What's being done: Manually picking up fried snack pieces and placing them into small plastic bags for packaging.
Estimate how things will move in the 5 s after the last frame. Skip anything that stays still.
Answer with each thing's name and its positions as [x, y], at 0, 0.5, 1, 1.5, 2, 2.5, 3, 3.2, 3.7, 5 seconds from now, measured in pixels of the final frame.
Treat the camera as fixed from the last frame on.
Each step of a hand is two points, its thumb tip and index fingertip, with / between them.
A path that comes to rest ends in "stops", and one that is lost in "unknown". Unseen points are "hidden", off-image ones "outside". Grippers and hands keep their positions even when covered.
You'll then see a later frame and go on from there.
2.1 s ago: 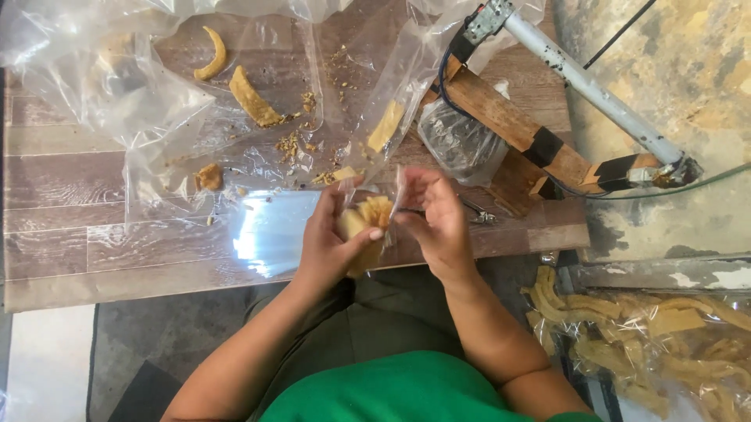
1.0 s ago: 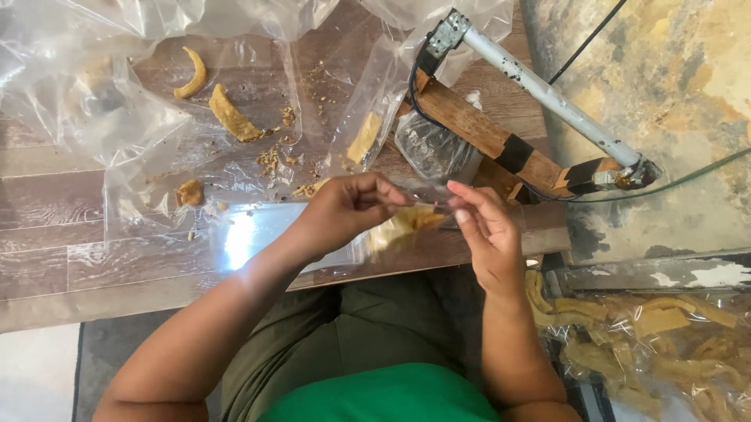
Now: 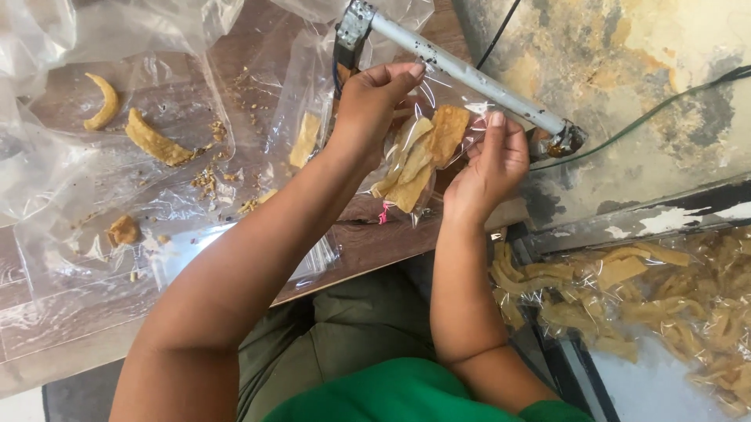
small clear bag filled with fried snacks: [422, 150] [381, 191] [273, 272] [317, 280] [629, 281] [671, 281] hidden hidden hidden hidden
small clear plastic bag: hidden hidden hidden hidden hidden hidden hidden hidden [245, 254] [265, 263]
left hand: [421, 69]/[421, 74] [361, 170]/[361, 166] [207, 257]/[205, 235] [302, 301]/[301, 252] [451, 318]/[452, 279] [485, 327]/[486, 298] [363, 297]/[363, 272] [302, 294]/[295, 269] [276, 282]/[276, 266] [196, 269]/[224, 297]
right hand: [499, 118]/[492, 117] [411, 178]/[448, 167] [287, 291]/[307, 225] [341, 297]/[358, 250] [649, 302]/[668, 317] [723, 296]/[721, 309] [599, 259]/[646, 256] [419, 251]/[441, 232] [293, 264]/[294, 260] [346, 225]/[347, 224]

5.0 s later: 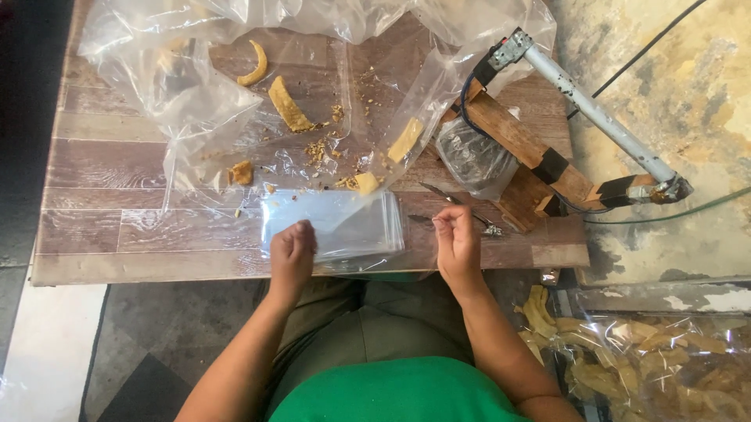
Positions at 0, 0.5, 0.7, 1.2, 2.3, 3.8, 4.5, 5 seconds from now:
small clear plastic bag: [358, 231] [385, 254] [400, 248] [257, 188] [308, 165] [285, 182] stops
metal tongs with pink band: [458, 213] [458, 213] [458, 213] [435, 224] [400, 226] [407, 151] [404, 198] [432, 266]
long wide fried snack strip: [287, 105] [287, 105] [287, 105] [287, 105] [330, 201] [306, 190] [300, 183] [303, 184]
rectangular fried snack strip: [405, 140] [405, 140] [405, 140] [405, 140] [405, 140] [343, 146] [370, 244] [376, 247]
left hand: [302, 219]/[314, 251] [390, 265]/[378, 253] [386, 273]/[408, 253] [275, 225]/[281, 208] [332, 221]/[344, 210] [285, 189]/[297, 172] [277, 177]/[288, 162] [280, 181]/[291, 164]
right hand: [436, 218]/[437, 218] [390, 261]/[402, 259] [415, 252]/[424, 221] [428, 242]/[438, 208] [400, 245]/[401, 226] [411, 166]/[410, 144] [405, 218]/[409, 180] [435, 281]/[433, 250]

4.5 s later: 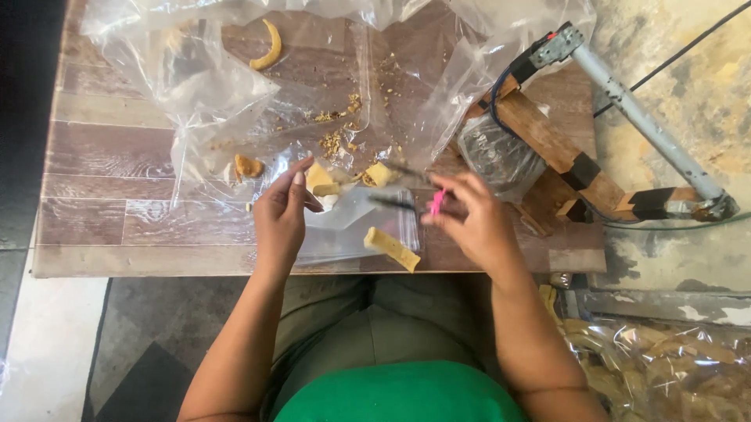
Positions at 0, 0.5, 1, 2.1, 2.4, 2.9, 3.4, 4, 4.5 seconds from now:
small clear plastic bag: [305, 178] [310, 180] [318, 167] [292, 161] [253, 214] [274, 225] [266, 224] [287, 211] [286, 210]
metal tongs with pink band: [429, 200] [451, 269] [473, 249] [448, 172] [419, 190] [398, 176] [316, 75] hidden hidden
long wide fried snack strip: [320, 181] [325, 183] [331, 173] [294, 159] [264, 234] [285, 248] [275, 241] [281, 211] [273, 197]
rectangular fried snack strip: [392, 249] [393, 247] [406, 218] [296, 154] [241, 195] [269, 210] [253, 207] [277, 189] [278, 193]
small square fried snack piece: [379, 173] [379, 173] [379, 173] [379, 173] [380, 172] [351, 149] [326, 171] stops
large translucent plastic sack: [291, 47] [291, 47] [291, 47] [291, 47] [291, 47] [291, 47] [291, 47] [269, 26] [278, 1]
left hand: [297, 175]/[309, 158] [301, 180]/[313, 162] [351, 201]/[359, 181] [307, 186]/[290, 165] [239, 201]/[253, 180] [234, 204]/[284, 188] [221, 202]/[266, 198] [255, 184]/[296, 175] [258, 188]/[298, 185]
right hand: [430, 222]/[436, 182] [453, 284]/[453, 252] [470, 259]/[473, 230] [437, 185]/[452, 146] [420, 204]/[429, 177] [403, 185]/[407, 160] [317, 89]/[329, 56] [317, 9]/[325, 13] [297, 8]/[303, 15]

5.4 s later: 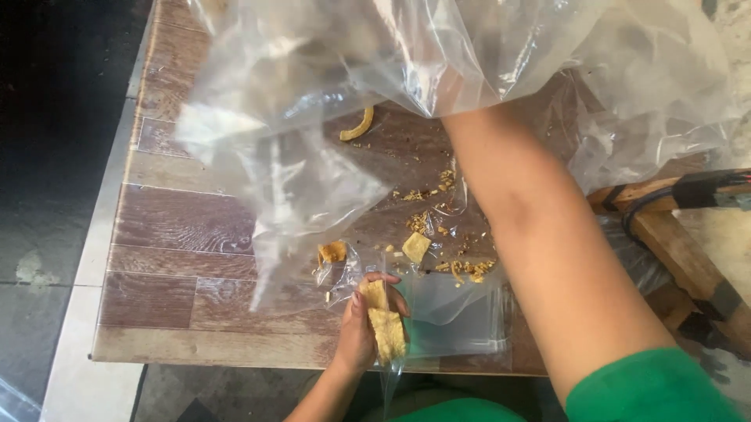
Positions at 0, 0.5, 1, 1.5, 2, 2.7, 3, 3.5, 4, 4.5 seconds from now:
small clear plastic bag: [384, 319] [386, 327] [451, 372] [451, 397] [418, 394] [433, 360] [452, 356] [446, 346] [559, 402] [607, 406]
metal tongs with pink band: hidden [460, 172] [527, 325] [538, 255] [494, 213] [573, 341] [554, 353] [580, 320] [607, 342] [607, 342]
long wide fried snack strip: [388, 334] [393, 338] [452, 382] [453, 401] [419, 401] hidden hidden hidden hidden hidden
rectangular fried snack strip: [375, 297] [375, 296] [455, 336] [435, 359] [407, 356] hidden hidden hidden hidden hidden
crescent-shaped fried snack piece: [365, 124] [448, 192] [437, 186] stops
long narrow fried snack strip: hidden [384, 152] [420, 179] [420, 179] [442, 176] [497, 348] [473, 349] [447, 330] [579, 414] [622, 421]
large translucent plastic sack: [387, 82] [422, 116] [421, 166] stops
left hand: [357, 293]/[394, 284] [352, 289]/[394, 279] [447, 338]/[457, 328] [472, 399]/[472, 367] [440, 402]/[434, 352] [413, 394]/[413, 344] [423, 372]/[431, 331] [471, 381]/[442, 332] outside/[567, 386] [608, 387]/[630, 384]
right hand: [348, 53]/[353, 73] [476, 187]/[463, 167] [490, 349]/[502, 332] [554, 291]/[543, 260] [487, 229]/[510, 218] [597, 354]/[578, 352] [560, 350]/[547, 359] [583, 337]/[588, 320] [595, 385]/[587, 359] [648, 391]/[643, 382]

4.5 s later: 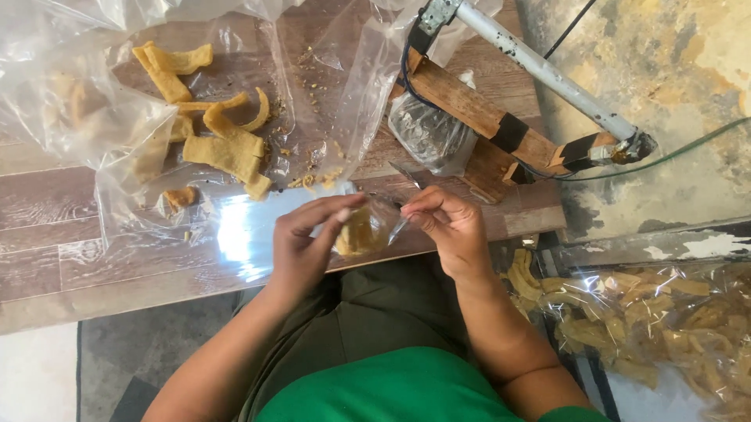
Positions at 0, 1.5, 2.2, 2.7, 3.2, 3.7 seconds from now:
small clear plastic bag: [365, 229] [484, 142] [430, 192] [370, 215] [402, 261] [691, 317]
long narrow fried snack strip: [359, 230] [490, 141] hidden hidden hidden hidden
left hand: [351, 209]/[362, 200] [493, 61]/[491, 73] [426, 159]/[428, 153] [323, 201]/[319, 168] [429, 299]/[409, 230] [509, 311]/[513, 271]
right hand: [405, 210]/[404, 207] [566, 118]/[554, 117] [466, 160]/[471, 157] [390, 258]/[413, 199] [468, 277]/[443, 249] [721, 331]/[726, 326]

